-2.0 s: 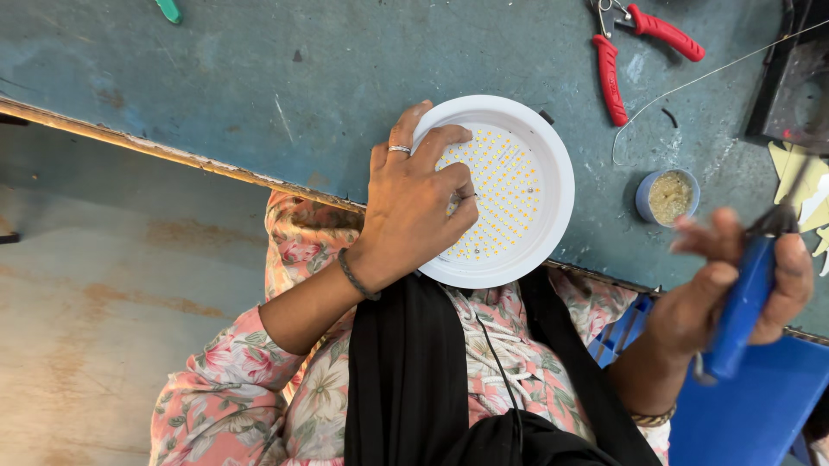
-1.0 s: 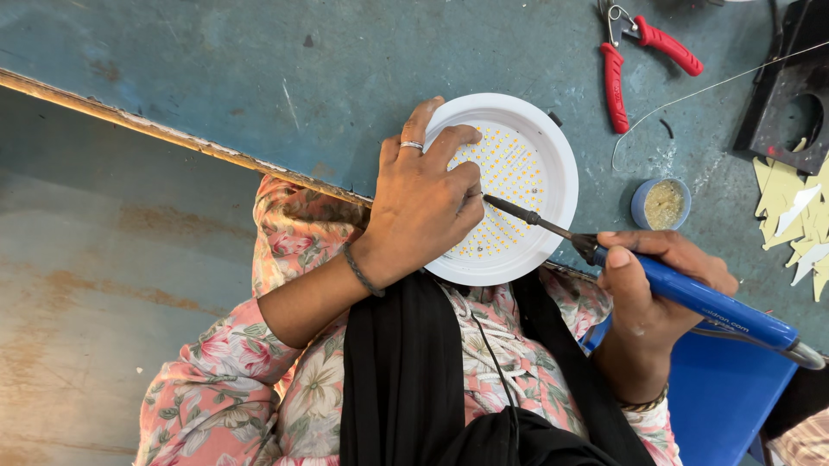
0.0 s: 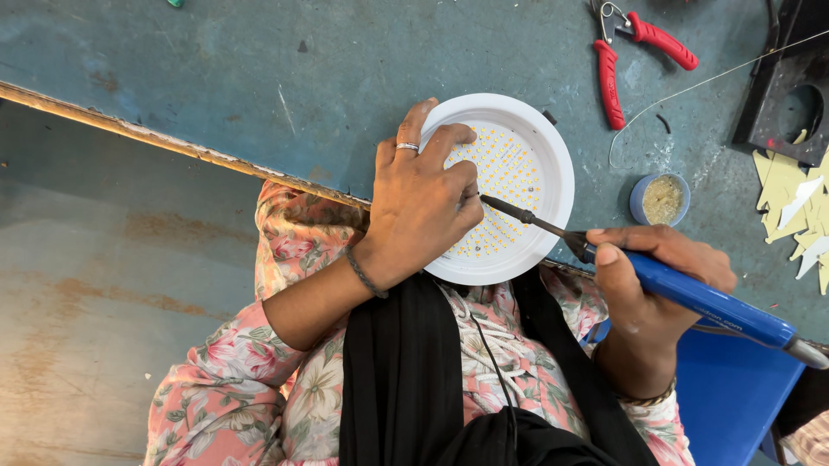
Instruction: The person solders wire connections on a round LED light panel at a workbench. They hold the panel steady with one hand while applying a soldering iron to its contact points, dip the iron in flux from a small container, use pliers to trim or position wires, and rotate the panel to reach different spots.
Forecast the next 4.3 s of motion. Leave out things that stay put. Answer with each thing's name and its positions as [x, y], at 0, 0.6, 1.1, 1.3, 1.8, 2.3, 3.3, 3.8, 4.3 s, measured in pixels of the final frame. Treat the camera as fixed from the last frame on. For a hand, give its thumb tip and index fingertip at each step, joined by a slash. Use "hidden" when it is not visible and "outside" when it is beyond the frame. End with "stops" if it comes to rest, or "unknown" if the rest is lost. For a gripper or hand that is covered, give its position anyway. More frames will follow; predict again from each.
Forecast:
round white LED panel: [483, 189] [479, 190] [475, 188] [472, 194] [474, 187] [474, 137] [479, 176] stops
blue-handled soldering iron: [635, 268] [657, 267] [578, 162] [582, 173] [584, 189] [597, 172] [588, 160] stops
left hand: [467, 194]/[459, 194] [464, 195]/[457, 192] [462, 196]/[467, 177] [436, 271]/[431, 231] [399, 203]/[388, 150] unknown
right hand: [602, 241]/[606, 239] [640, 241]/[648, 243] [556, 197]/[576, 157] [558, 193]/[576, 151] [557, 197]/[573, 161] [550, 180]/[598, 156] [528, 195]/[587, 161] [529, 200]/[581, 168] [529, 199]/[580, 169]

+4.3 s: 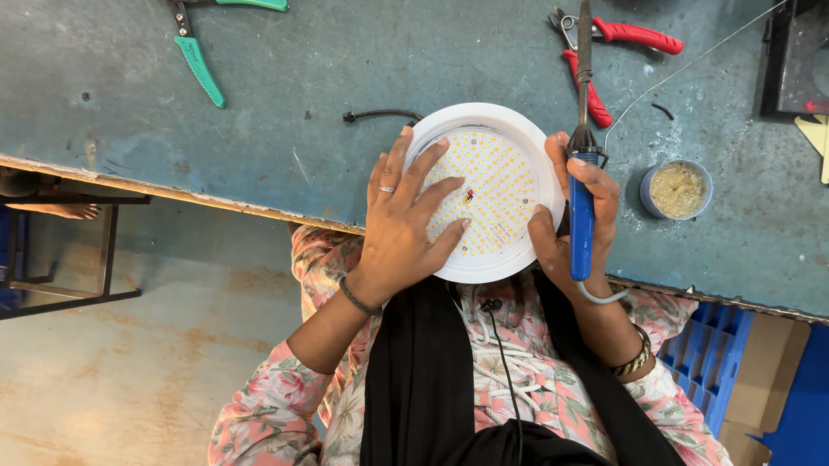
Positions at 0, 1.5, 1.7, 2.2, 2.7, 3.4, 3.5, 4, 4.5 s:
round white LED panel: [478, 193] [455, 191] [455, 190] [452, 188] [508, 199] [516, 168] [520, 171] [528, 172] [523, 202]
blue-handled soldering iron: [582, 162] [542, 207] [553, 218] [732, 227] [753, 200] [765, 196] [794, 211] [722, 180] [655, 190]
small blue flux container: [677, 190] [677, 190] [677, 190] [677, 190] [677, 190] [693, 194] [718, 197] [616, 195] [566, 228]
left hand: [463, 224]/[461, 189] [430, 204]/[437, 190] [440, 212]/[446, 199] [440, 206]/[440, 199] [496, 198]/[491, 196] [504, 172]/[495, 170] [505, 180]/[498, 179] [512, 185]/[507, 185] [509, 214]/[510, 212]
right hand: [539, 208]/[574, 169] [500, 238]/[530, 216] [508, 248]/[543, 226] [644, 228]/[727, 219] [642, 212]/[748, 186] [663, 208]/[763, 185] [678, 210]/[793, 195] [591, 227]/[698, 197] [564, 260]/[633, 207]

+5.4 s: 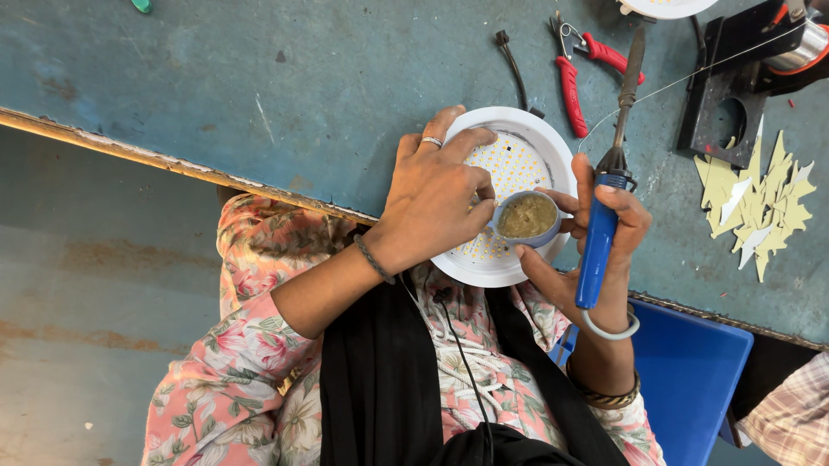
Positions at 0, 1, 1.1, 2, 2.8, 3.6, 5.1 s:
round white LED panel: [497, 197] [497, 196] [498, 196] [490, 198] [490, 198] [478, 202] [490, 198]
blue-handled soldering iron: [610, 186] [615, 185] [614, 184] [741, 241] [710, 235] [679, 259] [656, 279]
small blue flux container: [528, 219] [529, 217] [529, 216] [655, 216] [635, 214] stops
left hand: [482, 209]/[480, 207] [483, 208]/[479, 205] [482, 209]/[478, 205] [471, 198]/[467, 200] [469, 198]/[463, 200] [466, 203]/[458, 201] [474, 199]/[467, 200]
right hand: [519, 250]/[598, 197] [521, 246]/[600, 197] [521, 245]/[599, 196] [628, 233]/[733, 239] [629, 227]/[705, 230] [690, 256]/[697, 250] [662, 276]/[676, 272]

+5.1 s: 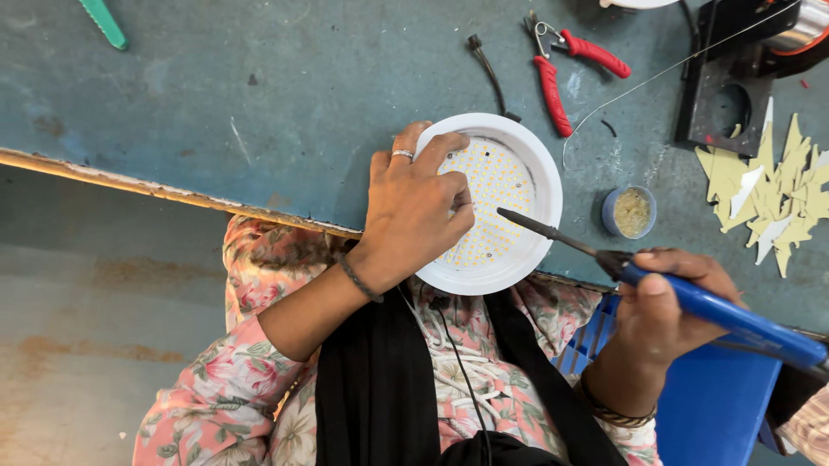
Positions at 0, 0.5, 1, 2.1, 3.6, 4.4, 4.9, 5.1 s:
round white LED panel: [642, 3] [642, 3] [642, 3] [642, 3] hidden [445, 201] stops
blue-handled soldering iron: [654, 280] [619, 276] [616, 277] [698, 236] [729, 290] hidden hidden hidden
left hand: [459, 205]/[453, 206] [460, 207]/[453, 209] [457, 207]/[451, 208] [439, 161]/[437, 120] unknown
right hand: [660, 276]/[676, 271] [597, 267]/[650, 259] [589, 266]/[646, 258] [718, 265]/[719, 248] [731, 316]/[699, 303] unknown

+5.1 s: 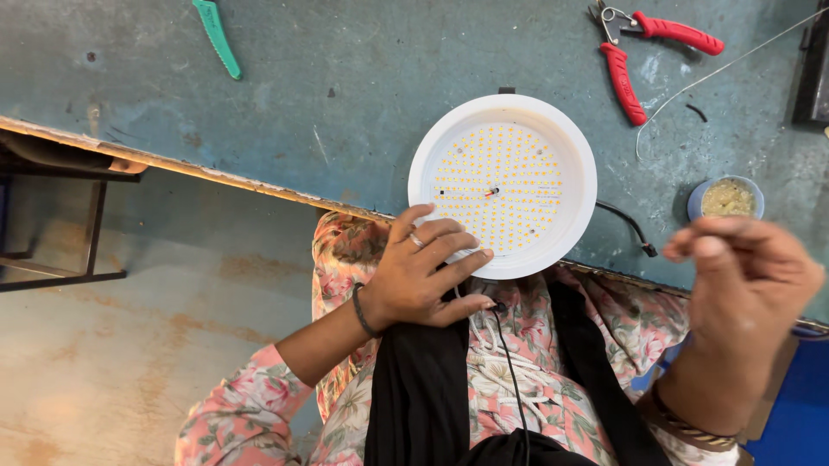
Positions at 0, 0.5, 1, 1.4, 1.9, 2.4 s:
round white LED panel: [503, 186] [502, 187] [493, 180] [508, 144] [487, 135] [485, 151]
left hand: [487, 294]/[482, 253] [493, 258]/[481, 200] [472, 237]/[470, 198] [459, 194]/[475, 163] [459, 163]/[461, 127] [495, 221]/[477, 152]
right hand: [707, 242]/[711, 239] [527, 276]/[532, 212] [470, 262]/[476, 236] [588, 233]/[580, 183] [481, 222]/[486, 205] [616, 113]/[676, 20]

